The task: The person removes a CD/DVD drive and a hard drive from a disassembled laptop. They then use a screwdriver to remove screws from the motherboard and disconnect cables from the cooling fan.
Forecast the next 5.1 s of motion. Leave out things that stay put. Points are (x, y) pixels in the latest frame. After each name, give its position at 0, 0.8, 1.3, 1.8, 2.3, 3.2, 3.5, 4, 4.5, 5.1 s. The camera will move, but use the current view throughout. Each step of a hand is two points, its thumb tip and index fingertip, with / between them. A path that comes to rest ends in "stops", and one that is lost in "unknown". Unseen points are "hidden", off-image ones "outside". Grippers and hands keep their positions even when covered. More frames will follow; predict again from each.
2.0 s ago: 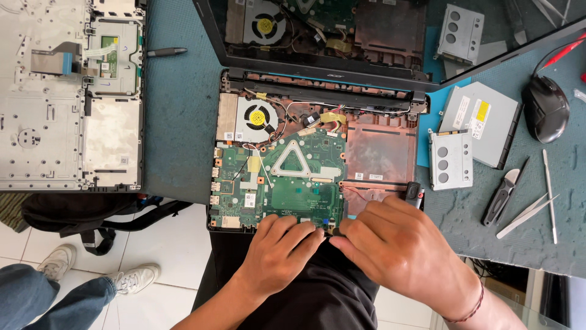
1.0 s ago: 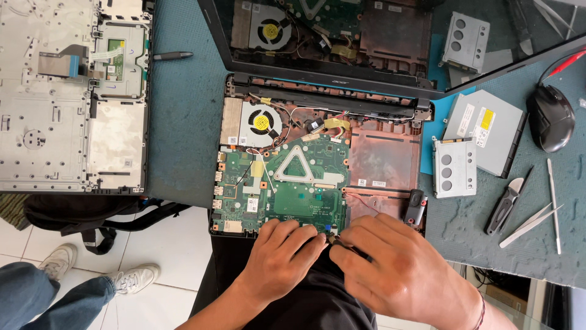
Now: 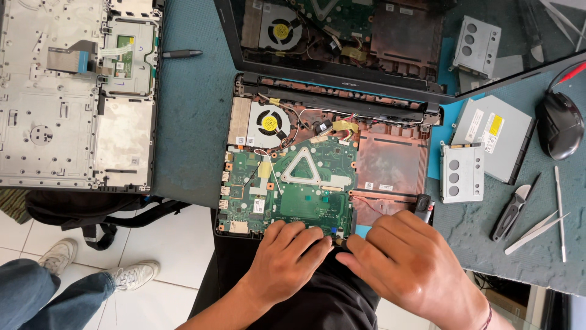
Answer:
black and red screwdriver: (342, 242) (342, 243) (345, 243) (348, 241) (366, 248) (392, 235) (387, 238) (392, 243) (389, 249) (379, 255)
left hand: (329, 239)/(323, 245) (329, 239)/(325, 244) (330, 241)/(326, 245) (333, 240)/(326, 242) (336, 244)/(326, 241) (348, 243)/(345, 238) (363, 242)/(358, 240) (366, 250)/(360, 240) (355, 247)/(352, 238) (368, 251)/(360, 242)
right hand: (337, 253)/(357, 245) (341, 255)/(356, 245) (355, 250)/(352, 251) (349, 249)/(361, 244) (360, 246)/(365, 241) (404, 225)/(410, 231) (400, 227)/(404, 238) (402, 242)/(411, 243) (403, 258)/(417, 253) (358, 254)/(367, 242)

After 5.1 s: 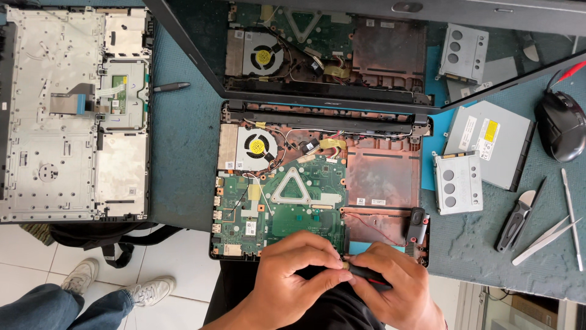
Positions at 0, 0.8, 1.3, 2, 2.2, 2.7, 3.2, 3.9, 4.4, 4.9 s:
black and red screwdriver: (368, 274) (456, 241) (429, 259) (455, 241) (453, 238) (454, 246) stops
left hand: (351, 272)/(342, 264) (323, 259)/(322, 247) (415, 291)/(427, 257) (416, 296)/(425, 264) (365, 261)/(364, 234) (193, 293)/(215, 220) (199, 284)/(210, 206) (173, 281)/(201, 199) (204, 272)/(223, 196) (207, 268)/(224, 197)
right hand: (346, 274)/(355, 261) (446, 232)/(458, 228) (429, 253)/(435, 246) (458, 235)/(468, 227) (443, 215)/(455, 209) (352, 202)/(359, 175) (344, 204)/(352, 179) (349, 195)/(351, 192) (338, 194)/(351, 183) (340, 195)/(344, 186)

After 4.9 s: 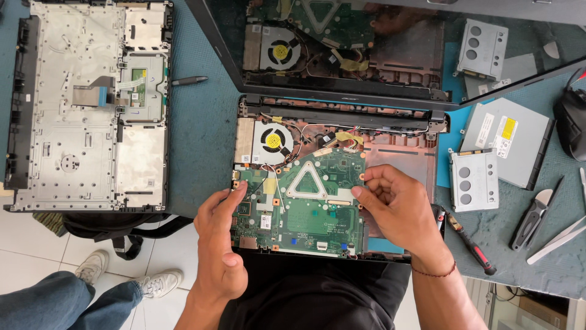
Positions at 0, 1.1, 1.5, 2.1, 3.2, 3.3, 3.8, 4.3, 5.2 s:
black and red screwdriver: (471, 244) (471, 244) (471, 244) (471, 244) (476, 235) (480, 239) (441, 219) (359, 174) (308, 115)
left hand: (229, 258)/(242, 189) (223, 237)/(243, 183) (230, 164)/(239, 141) (238, 166)/(263, 142) (385, 256)/(379, 233) (412, 276)/(407, 249) (389, 277)/(389, 254) (249, 188)/(256, 183) (262, 196)/(265, 156)
right hand: (356, 190)/(360, 181) (352, 192)/(361, 176) (353, 193)/(361, 178) (352, 192)/(360, 177) (469, 241)/(482, 230) (475, 243)/(482, 235) (435, 225)/(442, 210) (351, 178)/(371, 156) (300, 119)/(315, 107)

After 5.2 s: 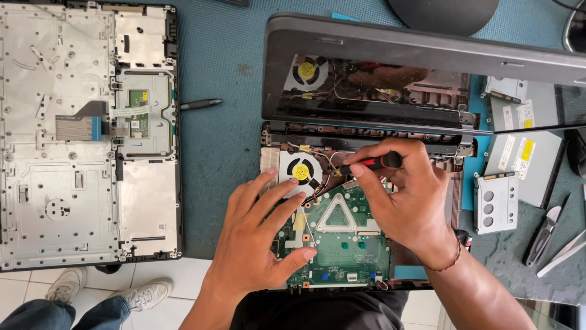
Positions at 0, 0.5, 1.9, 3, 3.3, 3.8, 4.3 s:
black and red screwdriver: (368, 164) (351, 169) (340, 179) (342, 173) (343, 171) (346, 174) (348, 177)
right hand: (354, 165)/(372, 151) (331, 179)/(357, 159) (346, 181)/(342, 175) (347, 180)/(341, 181) (343, 171)/(353, 173) (354, 183)/(343, 177) (337, 183)/(353, 169)

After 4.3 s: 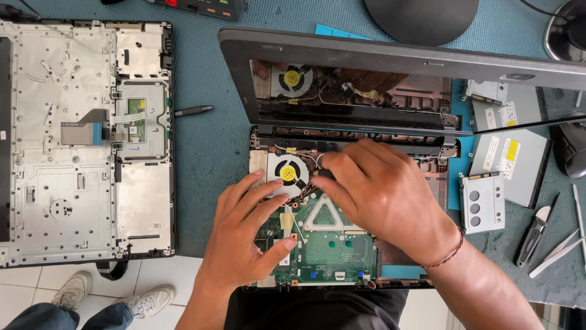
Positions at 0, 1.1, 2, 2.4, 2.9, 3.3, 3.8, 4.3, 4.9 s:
black and red screwdriver: (324, 174) (329, 172) (340, 169) (353, 164) (387, 210) (391, 233) (404, 246) (407, 252) (410, 256)
left hand: (295, 238)/(289, 198) (296, 238)/(290, 198) (295, 239)/(289, 199) (295, 241)/(290, 199) (332, 262)/(321, 241) (348, 266)/(344, 264) (378, 274)/(369, 273) (382, 281)/(374, 266) (375, 278)/(370, 268)
right hand: (313, 180)/(328, 166) (323, 176)/(333, 167) (338, 173)/(339, 160) (340, 166)/(352, 155) (393, 198)/(408, 197) (398, 222)/(413, 220) (403, 237)/(420, 239) (408, 237)/(418, 247) (404, 245)/(419, 254)

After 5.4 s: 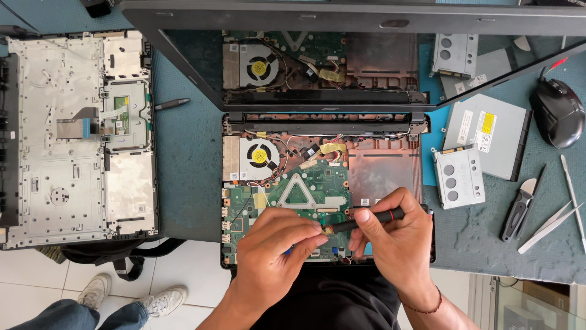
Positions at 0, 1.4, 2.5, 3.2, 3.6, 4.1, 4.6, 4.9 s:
black and red screwdriver: (363, 221) (252, 167) (231, 182) (205, 185) (207, 185) (211, 184) stops
left hand: (325, 238)/(320, 230) (197, 213)/(224, 179) (197, 220)/(228, 183) (188, 217)/(219, 174) (187, 217)/(217, 175) (183, 219)/(217, 177) stops
right hand: (358, 208)/(376, 218) (246, 165)/(254, 157) (218, 189)/(248, 184) (218, 189)/(214, 184) (229, 186)/(218, 188) (212, 189)/(217, 178) (210, 181)/(220, 176) (208, 187)/(216, 173)

